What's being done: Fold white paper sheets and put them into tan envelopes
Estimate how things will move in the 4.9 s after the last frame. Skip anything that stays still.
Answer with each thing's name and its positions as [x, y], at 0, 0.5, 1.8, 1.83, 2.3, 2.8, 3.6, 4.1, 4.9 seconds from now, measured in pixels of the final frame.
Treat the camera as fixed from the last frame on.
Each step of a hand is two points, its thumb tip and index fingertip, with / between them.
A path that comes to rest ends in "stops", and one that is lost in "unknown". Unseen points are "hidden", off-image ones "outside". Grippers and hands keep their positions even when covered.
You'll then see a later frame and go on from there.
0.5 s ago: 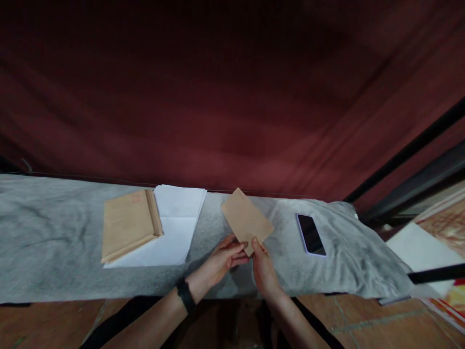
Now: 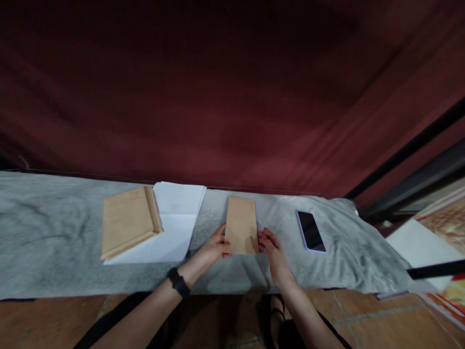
left hand: [234, 247]/[232, 228] [223, 246]/[228, 227] [251, 304]/[254, 262] [251, 304]/[254, 262] [241, 313]/[252, 267] [230, 273]/[239, 273] [251, 230]/[254, 217] [254, 229]/[256, 218] [243, 284]/[249, 262]
right hand: [263, 238]/[260, 230] [241, 252]/[238, 236] [238, 219]/[237, 207] [237, 220]/[235, 208] [230, 248]/[226, 235] [238, 272]/[230, 258] [236, 286]/[230, 264] [240, 277]/[232, 272] [262, 252]/[255, 253]

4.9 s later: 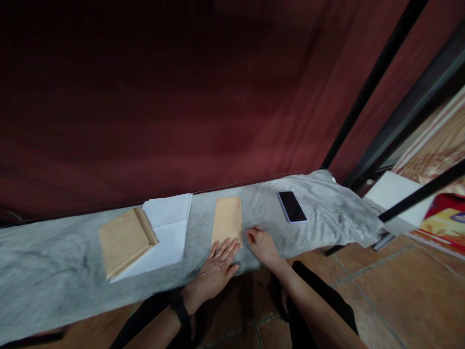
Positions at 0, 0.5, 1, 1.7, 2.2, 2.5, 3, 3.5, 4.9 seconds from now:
tan envelope: [227, 222] [228, 221] [228, 216] [224, 207] [231, 215] [232, 219] [231, 219] [233, 219] [235, 213]
left hand: [237, 267]/[241, 247] [224, 235]/[223, 224] [227, 231]/[224, 219] [217, 221]/[226, 218] [223, 233]/[220, 224] [221, 242]/[223, 224] [221, 242]/[226, 229] [225, 242]/[221, 221] [236, 233]/[236, 223]
right hand: [250, 236]/[245, 239] [246, 236]/[241, 238] [239, 231]/[239, 223] [234, 227]/[231, 227] [243, 232]/[245, 235] [250, 228]/[247, 224] [237, 233]/[235, 220] [233, 209]/[235, 199] [243, 232]/[242, 231]

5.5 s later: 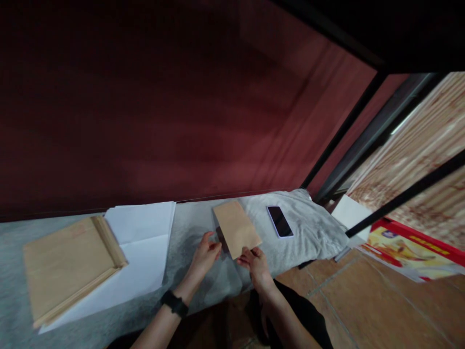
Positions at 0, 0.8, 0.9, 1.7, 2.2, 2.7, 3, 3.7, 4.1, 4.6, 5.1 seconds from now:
tan envelope: [237, 228] [261, 227] stops
white paper sheet: [137, 252] [137, 252] [137, 252] [135, 252] [150, 251] [212, 245] stops
left hand: [222, 244]/[218, 235] [218, 248]/[220, 237] [215, 248]/[218, 237] [157, 252]/[158, 251] [183, 249]/[185, 246] [206, 242]/[206, 236] [205, 249]/[200, 233] [214, 249]/[215, 235] [200, 246]/[192, 233] [201, 246]/[197, 234] [214, 243]/[215, 230]
right hand: [243, 247]/[247, 253] [268, 244]/[269, 249] [270, 245]/[268, 252] [218, 254]/[216, 257] [218, 245]/[214, 249] [228, 240]/[226, 237] unknown

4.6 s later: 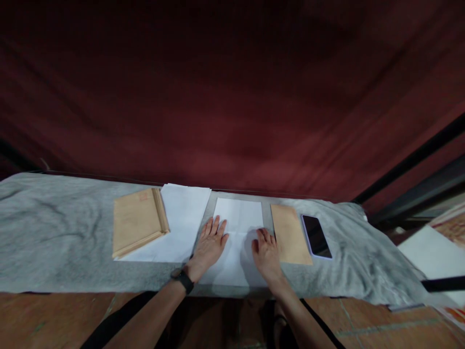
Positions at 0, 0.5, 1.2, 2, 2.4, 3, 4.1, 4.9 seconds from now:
left hand: [226, 235]/[225, 223] [239, 236]/[242, 224] [225, 213]/[222, 203] [228, 257]/[221, 235] [225, 256]/[223, 235] [248, 222]/[248, 210] [235, 240]/[231, 224] [232, 244]/[225, 226]
right hand: [257, 243]/[257, 231] [243, 244]/[241, 230] [246, 242]/[253, 228] [249, 254]/[255, 237] [251, 256]/[260, 239] [252, 256]/[261, 237] [255, 251]/[258, 235] [247, 244]/[253, 228]

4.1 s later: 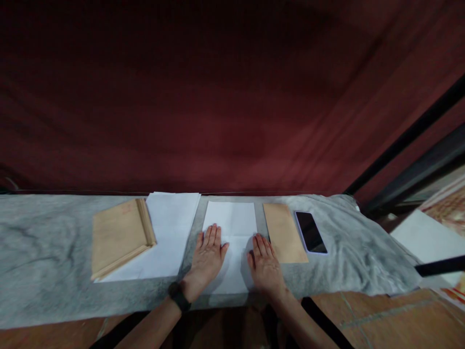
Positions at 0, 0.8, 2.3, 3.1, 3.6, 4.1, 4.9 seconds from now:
white paper sheet: [230, 241] [229, 241] [230, 246] [230, 211] [230, 218] [231, 239] [231, 245]
right hand: [249, 255]/[251, 238] [240, 249]/[245, 231] [256, 241]/[256, 234] [261, 220]/[260, 222] [257, 234]/[260, 242] [257, 250]/[261, 252] [261, 258]/[261, 239]

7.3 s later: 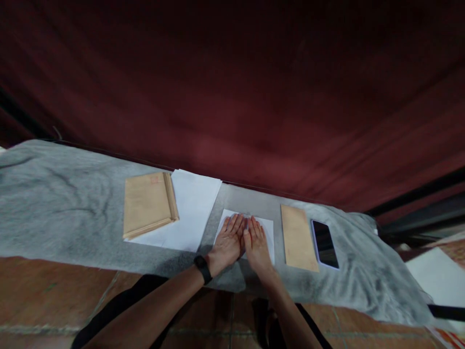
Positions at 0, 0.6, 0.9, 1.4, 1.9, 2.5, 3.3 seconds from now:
left hand: [243, 236]/[247, 222] [233, 230]/[233, 213] [233, 232]/[232, 213] [245, 253]/[249, 234] [246, 258]/[248, 237] [235, 238]/[234, 222] [235, 220]/[238, 211]
right hand: [247, 234]/[249, 220] [254, 238]/[263, 224] [259, 241]/[268, 226] [249, 253]/[252, 233] [255, 256]/[262, 235] [257, 255]/[266, 235] [259, 250]/[269, 232]

